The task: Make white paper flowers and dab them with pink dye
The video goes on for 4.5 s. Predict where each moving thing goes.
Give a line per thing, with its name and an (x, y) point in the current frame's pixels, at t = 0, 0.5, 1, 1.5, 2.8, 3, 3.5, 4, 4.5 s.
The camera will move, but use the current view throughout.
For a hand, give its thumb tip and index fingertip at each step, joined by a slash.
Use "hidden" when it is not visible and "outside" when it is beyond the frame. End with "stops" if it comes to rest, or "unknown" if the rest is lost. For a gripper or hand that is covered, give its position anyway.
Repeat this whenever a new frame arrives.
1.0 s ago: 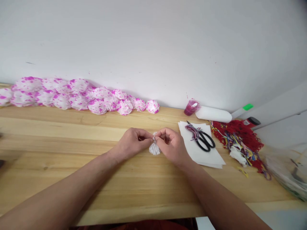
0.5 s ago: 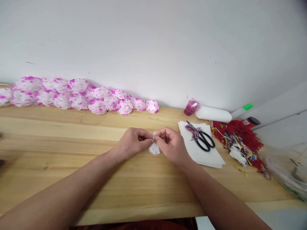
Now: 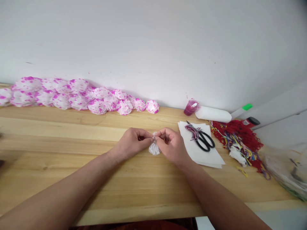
white paper flower: (154, 146) (153, 143) (154, 139) (153, 139) (154, 134) (155, 134) (153, 134) (154, 136) (155, 133)
left hand: (155, 140)/(156, 142) (153, 138)/(153, 141) (152, 136)/(152, 139) (156, 136)/(150, 134) (153, 135)/(147, 137) (152, 133)/(146, 136) (150, 131)/(144, 133) (152, 131)/(146, 133) (151, 135)/(147, 136)

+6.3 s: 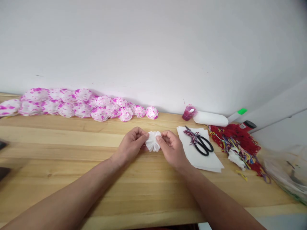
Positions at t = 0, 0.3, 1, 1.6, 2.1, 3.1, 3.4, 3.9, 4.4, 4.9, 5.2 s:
white paper flower: (153, 141) (154, 140) (158, 137) (158, 137) (155, 144) (154, 141) (153, 140) (154, 140) (153, 141) (153, 142) (153, 138)
left hand: (151, 134)/(145, 138) (149, 130)/(147, 136) (154, 143)/(155, 141) (153, 144)/(153, 144) (151, 140)/(149, 142) (154, 140)/(151, 141) (150, 137)/(147, 139) (152, 137)/(147, 139) (151, 139)/(148, 142) (154, 137)/(149, 138) (150, 137)/(146, 139)
right hand: (157, 137)/(158, 140) (157, 138)/(160, 140) (161, 133)/(164, 137) (160, 134)/(163, 137) (162, 141)/(159, 133) (157, 141)/(158, 146) (157, 142)/(159, 146) (157, 139)/(159, 144) stops

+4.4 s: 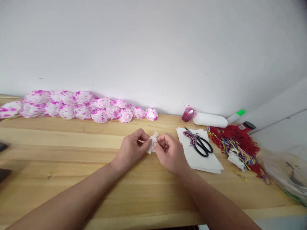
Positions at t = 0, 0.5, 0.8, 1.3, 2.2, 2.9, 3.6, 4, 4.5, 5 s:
white paper flower: (153, 142) (152, 144) (153, 140) (154, 140) (154, 142) (154, 141) (155, 141) (157, 138) (154, 140) (160, 136)
left hand: (151, 140)/(147, 143) (153, 139)/(148, 139) (149, 138)/(145, 140) (152, 139)/(147, 139) (152, 138)/(148, 139) (151, 139)/(146, 141) (150, 134)/(148, 137) (139, 125)/(140, 126) (137, 124)/(138, 123) (141, 129)/(143, 127)
right hand: (155, 144)/(158, 146) (155, 142)/(158, 146) (156, 142)/(157, 144) (158, 140)/(160, 144) (157, 141)/(159, 146) (159, 140)/(161, 144) (160, 137)/(162, 141) (164, 134)/(164, 137) (162, 146)/(155, 144) (168, 139)/(163, 138)

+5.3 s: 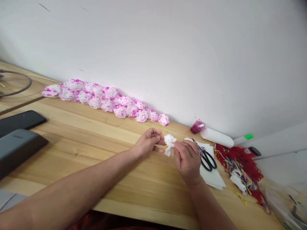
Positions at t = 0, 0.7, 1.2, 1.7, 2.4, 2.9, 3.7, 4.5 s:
white paper flower: (169, 144) (168, 145) (166, 144) (167, 138) (168, 138) (169, 141) (170, 144) (176, 153)
left hand: (162, 137)/(161, 134) (165, 147)/(165, 148) (164, 147)/(163, 151) (167, 145)/(160, 148) (167, 139)/(161, 145) (168, 144)/(163, 147) (170, 145)/(163, 148) (172, 164)/(166, 156)
right hand: (177, 148)/(173, 145) (176, 146)/(173, 144) (185, 143)/(183, 140) (171, 146)/(169, 146) (164, 149)/(170, 144) (172, 145)/(172, 144) (178, 138)/(175, 137) (159, 162)/(158, 148)

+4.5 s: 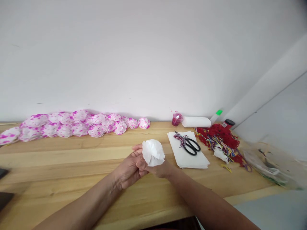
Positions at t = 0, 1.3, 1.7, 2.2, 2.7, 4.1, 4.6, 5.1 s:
white paper flower: (153, 153) (157, 151) (156, 153) (157, 151) (158, 147) (144, 139) (141, 138) (141, 138)
pink-stained white dye stick: (177, 118) (177, 118) (177, 118) (177, 118) (177, 118) (183, 111) (179, 111) (186, 110)
left hand: (151, 164)/(145, 159) (156, 158)/(149, 161) (152, 154)/(151, 140) (156, 159)/(153, 147) (155, 155)/(151, 164) (145, 145)/(146, 149) (143, 144)/(145, 147) (142, 144)/(143, 148)
right hand: (136, 168)/(136, 154) (142, 154)/(149, 153) (143, 153)/(147, 152) (144, 151)/(148, 150) (145, 146)/(150, 146) (184, 109)/(183, 110) (179, 110)/(179, 111) (187, 109)/(187, 110)

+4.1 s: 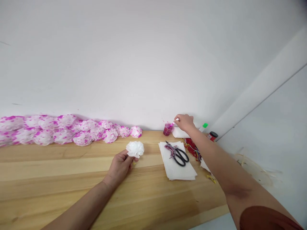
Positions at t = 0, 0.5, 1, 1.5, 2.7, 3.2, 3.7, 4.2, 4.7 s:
white paper flower: (135, 149) (133, 148) (133, 148) (133, 153) (139, 160) (142, 159) (142, 158) (142, 156) (142, 159)
pink-stained white dye stick: (174, 122) (171, 122) (177, 122) (151, 147) (147, 149) (149, 147) (149, 150) stops
left hand: (137, 155)/(136, 160) (134, 154)/(135, 158) (133, 154)/(133, 159) (137, 159)/(133, 164) (142, 164)/(137, 171) (139, 162)/(143, 167) (137, 160)/(142, 164) (138, 158)/(139, 164) (138, 160)/(144, 161)
right hand: (175, 120)/(175, 121) (171, 121)/(171, 122) (178, 121)/(178, 122) (161, 144)/(160, 148) (157, 146)/(157, 148) (159, 144)/(159, 144) (158, 149)/(158, 148) (157, 151)/(157, 151) (157, 153)/(157, 152)

